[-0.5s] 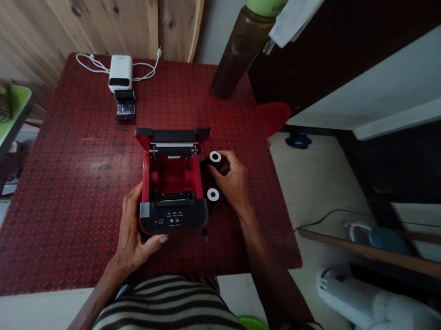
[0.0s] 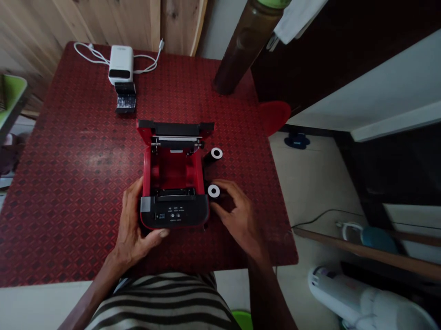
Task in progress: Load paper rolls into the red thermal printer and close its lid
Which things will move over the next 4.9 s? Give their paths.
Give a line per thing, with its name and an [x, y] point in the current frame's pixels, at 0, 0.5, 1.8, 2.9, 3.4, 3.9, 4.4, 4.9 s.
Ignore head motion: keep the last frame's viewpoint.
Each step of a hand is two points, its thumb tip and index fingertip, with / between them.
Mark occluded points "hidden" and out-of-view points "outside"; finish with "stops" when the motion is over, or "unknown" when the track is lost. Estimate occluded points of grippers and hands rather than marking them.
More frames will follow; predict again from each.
black paper roll with white ends: [213, 192] [181, 182] [168, 176] hidden hidden hidden [173, 177] [173, 177]
red and black thermal printer lid: [176, 134] [176, 134] [176, 134] [174, 166] [174, 167] [174, 167] [180, 148] [176, 135]
left hand: [171, 226]/[145, 177] [173, 229]/[146, 178] [119, 212]/[125, 163] [152, 188]/[149, 162] [149, 198]/[145, 175] [148, 197]/[144, 174] [149, 197]/[147, 173] [127, 212]/[141, 186]
right hand: [214, 201]/[209, 187] [192, 188]/[176, 183] [175, 182]/[169, 195] [177, 211]/[178, 210] [198, 225]/[206, 198] [194, 224]/[200, 199] [191, 226]/[198, 200] [190, 187]/[175, 174]

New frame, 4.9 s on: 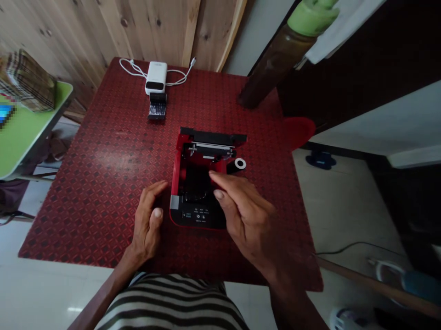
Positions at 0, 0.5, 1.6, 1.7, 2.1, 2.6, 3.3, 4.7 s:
black paper roll with white ends: [237, 166] [237, 166] [237, 166] [237, 166] [238, 165] [225, 190] [193, 179] hidden
black paper roll with white ends: [197, 179] [192, 177] [236, 204] stops
red and black thermal printer lid: [212, 141] [212, 141] [212, 141] [212, 141] [212, 141] [212, 141] [212, 141] [203, 169]
left hand: [159, 206]/[168, 185] [159, 203]/[170, 184] [165, 204]/[174, 185] [165, 204]/[174, 185] [163, 203]/[173, 184] [166, 203]/[173, 184] [165, 203]/[173, 185] [184, 185]/[178, 164]
right hand: [221, 190]/[208, 177] [198, 174]/[189, 176] [236, 216]/[229, 196] [248, 216]/[239, 194] [231, 170]/[235, 161] [230, 198]/[218, 182] [201, 177]/[187, 179] [206, 214]/[197, 200]

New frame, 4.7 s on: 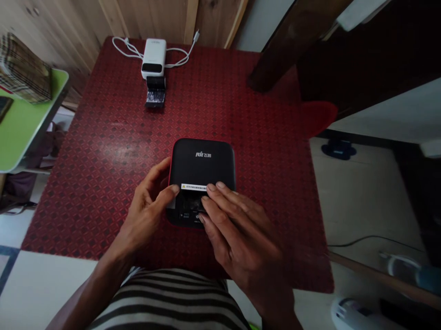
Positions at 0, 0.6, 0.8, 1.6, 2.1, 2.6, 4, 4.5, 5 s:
black paper roll with white ends: hidden hidden hidden [200, 174] [191, 175] [190, 172] [248, 160] stops
black paper roll with white ends: [239, 203] [239, 203] [239, 203] [239, 203] [239, 203] [239, 203] [239, 203] [276, 204] [193, 171]
red and black thermal printer lid: [203, 164] [213, 131] stops
left hand: [180, 182]/[176, 158] [173, 195]/[171, 169] [174, 193]/[171, 167] [173, 196]/[171, 168] [163, 206]/[171, 176] stops
right hand: [205, 214]/[194, 199] [243, 219]/[254, 203] [245, 217]/[253, 200] [245, 206]/[242, 195] [196, 170]/[190, 173] [199, 169]/[191, 171] [249, 202]/[247, 190] [263, 207]/[262, 191] [202, 174]/[193, 176]

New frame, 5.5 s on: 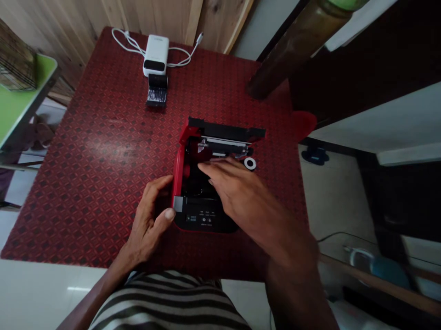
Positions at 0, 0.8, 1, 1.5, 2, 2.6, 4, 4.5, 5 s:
black paper roll with white ends: [198, 178] hidden hidden hidden hidden hidden hidden [273, 200] [236, 204]
red and black thermal printer lid: [225, 135] [220, 156] [209, 166] [210, 168] [209, 167] [213, 161] [224, 134] stops
left hand: [171, 206]/[175, 178] [201, 154]/[194, 154] [189, 185]/[178, 152] [188, 188]/[182, 158] [182, 198]/[178, 169] [181, 197]/[178, 167] [163, 193]/[174, 173] [166, 193]/[172, 173] [168, 192]/[172, 172]
right hand: [215, 176]/[189, 173] [219, 210]/[206, 210] [220, 211]/[214, 210] [215, 212]/[212, 209] [217, 230]/[239, 200] [212, 226]/[235, 201] unknown

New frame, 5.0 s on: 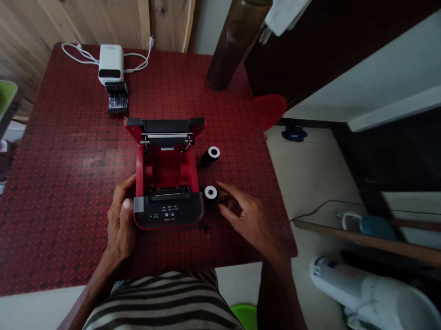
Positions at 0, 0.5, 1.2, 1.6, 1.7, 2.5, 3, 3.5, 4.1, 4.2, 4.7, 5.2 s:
black paper roll with white ends: [212, 154] [212, 154] [158, 175] [162, 172] [162, 171] hidden hidden hidden hidden hidden [166, 174] [166, 174]
red and black thermal printer lid: [165, 131] [165, 131] [165, 131] [165, 131] [165, 131] [169, 153] [165, 165] [165, 165] [166, 132] stops
left hand: [129, 196]/[139, 176] [125, 195]/[139, 177] [125, 198]/[141, 178] [125, 197]/[142, 177] [124, 196]/[142, 178] [144, 143]/[146, 145] [144, 183]/[127, 155] [146, 181]/[141, 159] [142, 198]/[138, 171] [142, 197]/[138, 171] [145, 196]/[140, 170] [139, 205]/[138, 172]
right hand: [223, 202]/[211, 186] [205, 159]/[208, 152] [171, 176]/[160, 179] [170, 171]/[161, 177] [173, 172]/[159, 173] [179, 207]/[167, 204] [180, 208]/[169, 205] [178, 207]/[169, 201] [177, 223]/[204, 186] [177, 222]/[205, 186] [177, 219]/[203, 187] [188, 183]/[174, 175]

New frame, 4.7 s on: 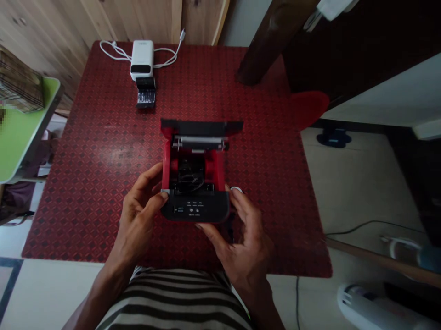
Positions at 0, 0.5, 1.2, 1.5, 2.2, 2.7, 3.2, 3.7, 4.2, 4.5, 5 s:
black paper roll with white ends: [192, 171] [192, 171] [185, 167] [230, 162] [232, 157] stops
black paper roll with white ends: [236, 192] [236, 192] [236, 192] [236, 192] [236, 192] [238, 195] [181, 173] [180, 170] [177, 168] [180, 171] hidden
red and black thermal printer lid: [201, 133] [201, 133] [201, 133] [201, 133] [201, 133] [201, 133] [201, 133] [201, 133] [201, 133] [200, 128] [194, 159]
left hand: [170, 189]/[166, 164] [165, 197]/[164, 165] [167, 199]/[163, 165] [166, 198]/[162, 165] [165, 198]/[164, 163] [166, 199]/[164, 164] [167, 199]/[163, 166] [167, 199]/[163, 166] [156, 183]/[159, 156] [153, 114]/[172, 112] [172, 176]/[165, 152]
right hand: [199, 216]/[232, 187] [216, 181]/[202, 171] [190, 167]/[185, 168] [225, 168]/[229, 158] [231, 168]/[234, 155] [236, 198]/[231, 187] [198, 174]/[186, 176] [194, 167]/[183, 172] [197, 180]/[183, 189] [203, 184]/[192, 200] [208, 203]/[195, 206]

